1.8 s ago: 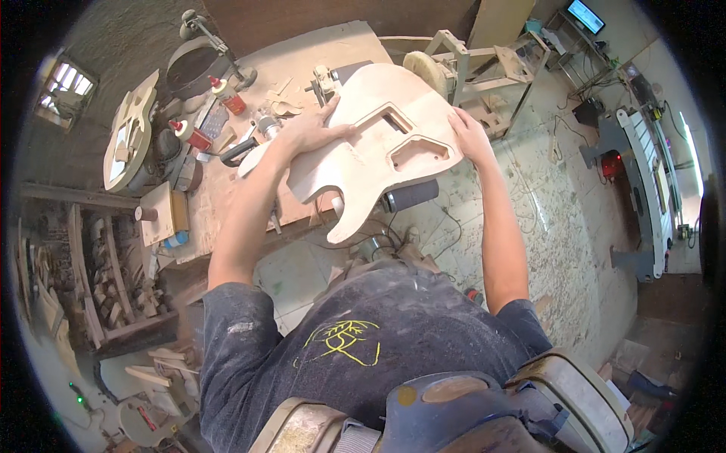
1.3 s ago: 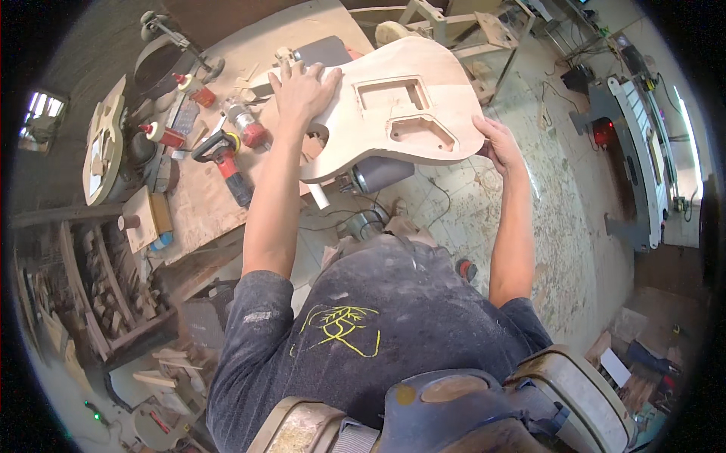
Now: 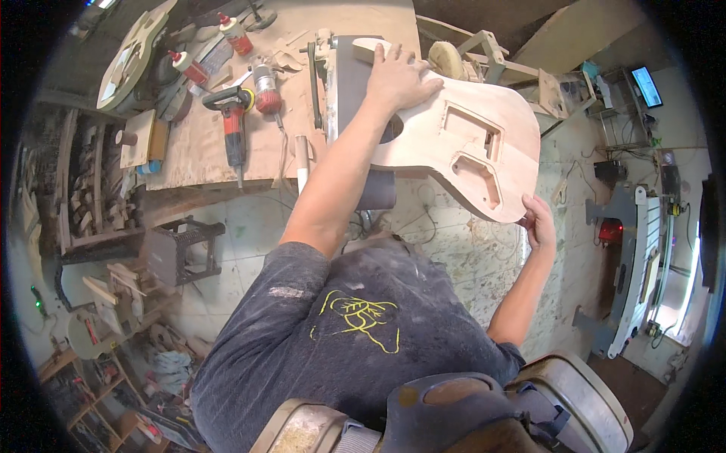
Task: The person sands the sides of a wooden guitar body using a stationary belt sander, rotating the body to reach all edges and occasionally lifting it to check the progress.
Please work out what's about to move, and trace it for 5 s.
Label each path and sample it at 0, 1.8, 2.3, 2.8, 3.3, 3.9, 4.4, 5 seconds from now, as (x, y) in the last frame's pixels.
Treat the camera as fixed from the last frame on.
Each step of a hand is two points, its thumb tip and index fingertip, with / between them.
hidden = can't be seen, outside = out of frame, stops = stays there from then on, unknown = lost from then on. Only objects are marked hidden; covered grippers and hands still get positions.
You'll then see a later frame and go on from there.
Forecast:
unfinished wooden guitar body with routed cavities: (459, 138) (303, 120) (306, 113) (289, 117) (312, 119) (299, 123) (304, 123) (293, 123)
left hand: (439, 84)/(424, 63) (270, 113)/(250, 85) (274, 105)/(254, 77) (253, 107)/(239, 83) (277, 109)/(257, 81) (262, 112)/(245, 84) (269, 111)/(252, 81) (260, 111)/(244, 81)
right hand: (527, 195)/(517, 188) (389, 68)/(389, 60) (395, 69)/(398, 60) (376, 72)/(379, 60) (401, 79)/(405, 68) (387, 79)/(393, 68) (396, 81)/(402, 71) (383, 81)/(390, 69)

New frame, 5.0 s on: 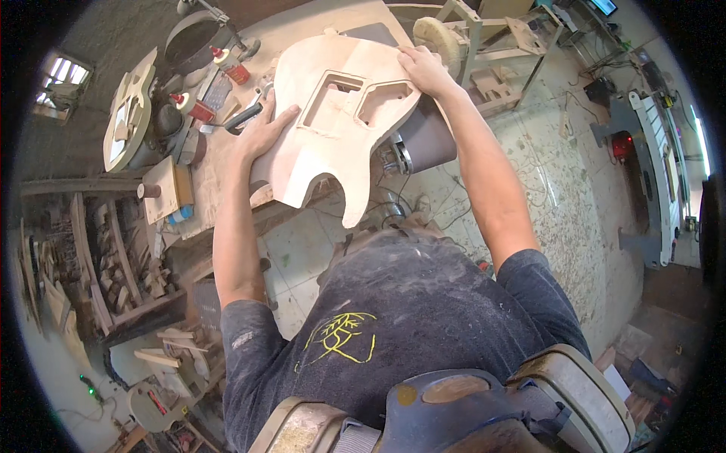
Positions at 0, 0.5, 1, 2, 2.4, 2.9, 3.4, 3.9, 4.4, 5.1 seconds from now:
unfinished wooden guitar body with routed cavities: (332, 114) (350, 111) (377, 103) (471, 98) (476, 96) (470, 84) (453, 89) (402, 100) (343, 115) (330, 117)
left hand: (301, 108)/(270, 91) (316, 100)/(287, 78) (349, 88)/(330, 62) (441, 53)/(426, 46) (446, 54)/(429, 45) (435, 45)/(415, 35) (415, 53)/(394, 42) (371, 79)/(334, 88) (315, 115)/(280, 101) (298, 120)/(265, 101)
right hand: (402, 57)/(401, 47) (426, 62)/(419, 53) (461, 78)/(457, 74) (539, 153)/(529, 145) (544, 145)/(534, 140) (544, 118)/(532, 116) (532, 111)/(520, 116) (483, 75)/(475, 73) (394, 48)/(394, 46) (379, 49)/(381, 48)

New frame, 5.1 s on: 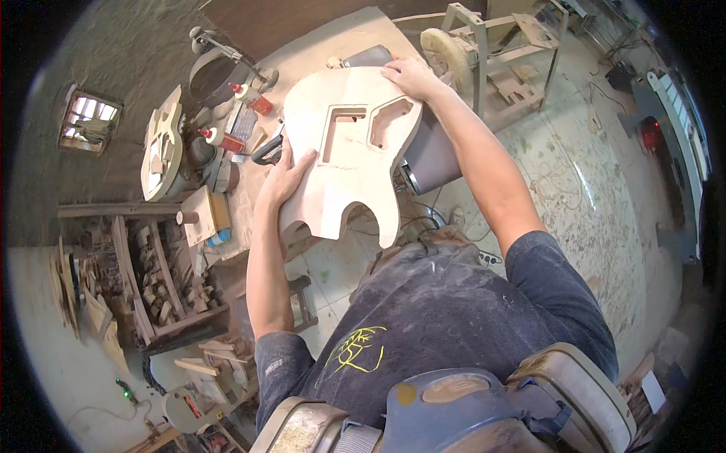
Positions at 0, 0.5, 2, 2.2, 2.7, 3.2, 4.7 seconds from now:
unfinished wooden guitar body with routed cavities: (344, 146) (353, 142) (404, 129) (381, 131) (340, 145) (351, 141) (415, 112)
left hand: (312, 154)/(282, 137) (320, 146)/(291, 127) (371, 122)/(345, 93) (348, 131)/(317, 113) (308, 149)/(280, 137) (320, 142)/(292, 129) (362, 80)/(348, 79)
right hand: (380, 72)/(383, 70) (399, 72)/(397, 63) (469, 77)/(469, 78) (430, 66)/(431, 65) (381, 74)/(385, 69) (400, 71)/(398, 61) (508, 117)/(498, 120)

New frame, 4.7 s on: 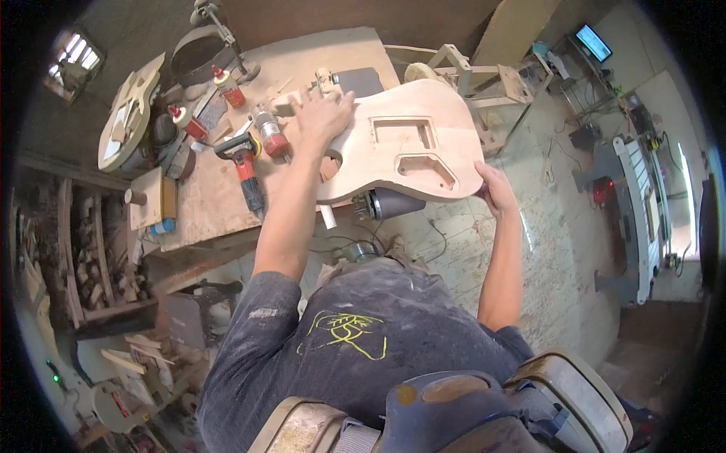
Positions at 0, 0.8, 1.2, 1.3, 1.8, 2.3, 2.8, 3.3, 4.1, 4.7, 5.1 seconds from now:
unfinished wooden guitar body with routed cavities: (392, 140) (456, 144) (424, 136) (413, 140) (370, 146) (332, 159) (328, 164) (332, 159) (328, 162) (345, 156) (363, 151)
left hand: (352, 98)/(337, 93) (424, 95)/(410, 85) (391, 96)/(372, 84) (382, 101)/(362, 87) (343, 128)/(308, 132) (308, 149)/(280, 124) (303, 153)/(277, 123) (305, 148)/(280, 118) (301, 148)/(279, 120) (326, 137)/(311, 108) (345, 127)/(328, 112)
right hand: (478, 163)/(467, 164) (521, 183)/(511, 187) (500, 157)/(489, 165) (490, 141)/(479, 153) (402, 90)/(413, 84) (341, 96)/(359, 82) (342, 98)/(359, 85) (346, 94)/(361, 81) (346, 96)/(364, 85) (380, 98)/(396, 88) (412, 100)/(423, 95)

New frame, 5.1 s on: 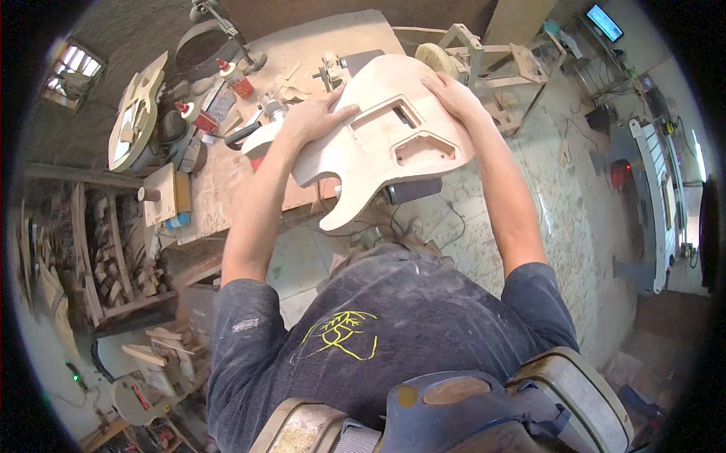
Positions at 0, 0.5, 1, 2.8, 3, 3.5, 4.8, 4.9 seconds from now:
unfinished wooden guitar body with routed cavities: (378, 134) (431, 128) (475, 126) (335, 160) (345, 155) (341, 154) (351, 149) (353, 146)
left hand: (357, 110)/(340, 95) (391, 80)/(372, 68) (441, 78)/(422, 66) (309, 157)/(278, 126) (315, 149)/(285, 122) (311, 144)/(282, 119) (321, 134)/(299, 103) (327, 131)/(304, 101)
right hand: (426, 80)/(437, 74) (501, 119)/(493, 125) (538, 128)/(530, 136) (371, 85)/(372, 84) (381, 83)/(383, 77) (381, 80)/(383, 74) (399, 81)/(402, 73) (403, 81)/(406, 72)

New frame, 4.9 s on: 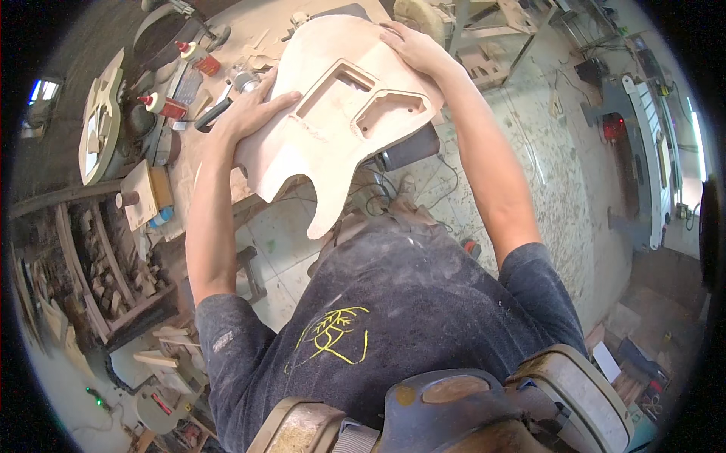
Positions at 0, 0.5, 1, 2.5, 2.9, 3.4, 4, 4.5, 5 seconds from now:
unfinished wooden guitar body with routed cavities: (332, 110) (357, 99) (399, 83) (448, 67) (394, 70) (351, 83) (371, 73) (358, 79) (374, 74)
left hand: (300, 98)/(272, 69) (331, 81)/(306, 48) (304, 50)/(283, 49) (364, 13)/(342, 8) (303, 35)/(278, 36) (264, 58)/(235, 64) (284, 50)/(254, 54) (272, 54)/(243, 57) (285, 49)/(258, 49)
right hand: (382, 34)/(385, 25) (418, 35)/(416, 27) (483, 50)/(475, 42) (523, 69)/(512, 67) (482, 52)/(469, 45) (441, 50)/(431, 49) (457, 47)/(449, 45) (450, 55)/(440, 55) (462, 53)/(452, 50)

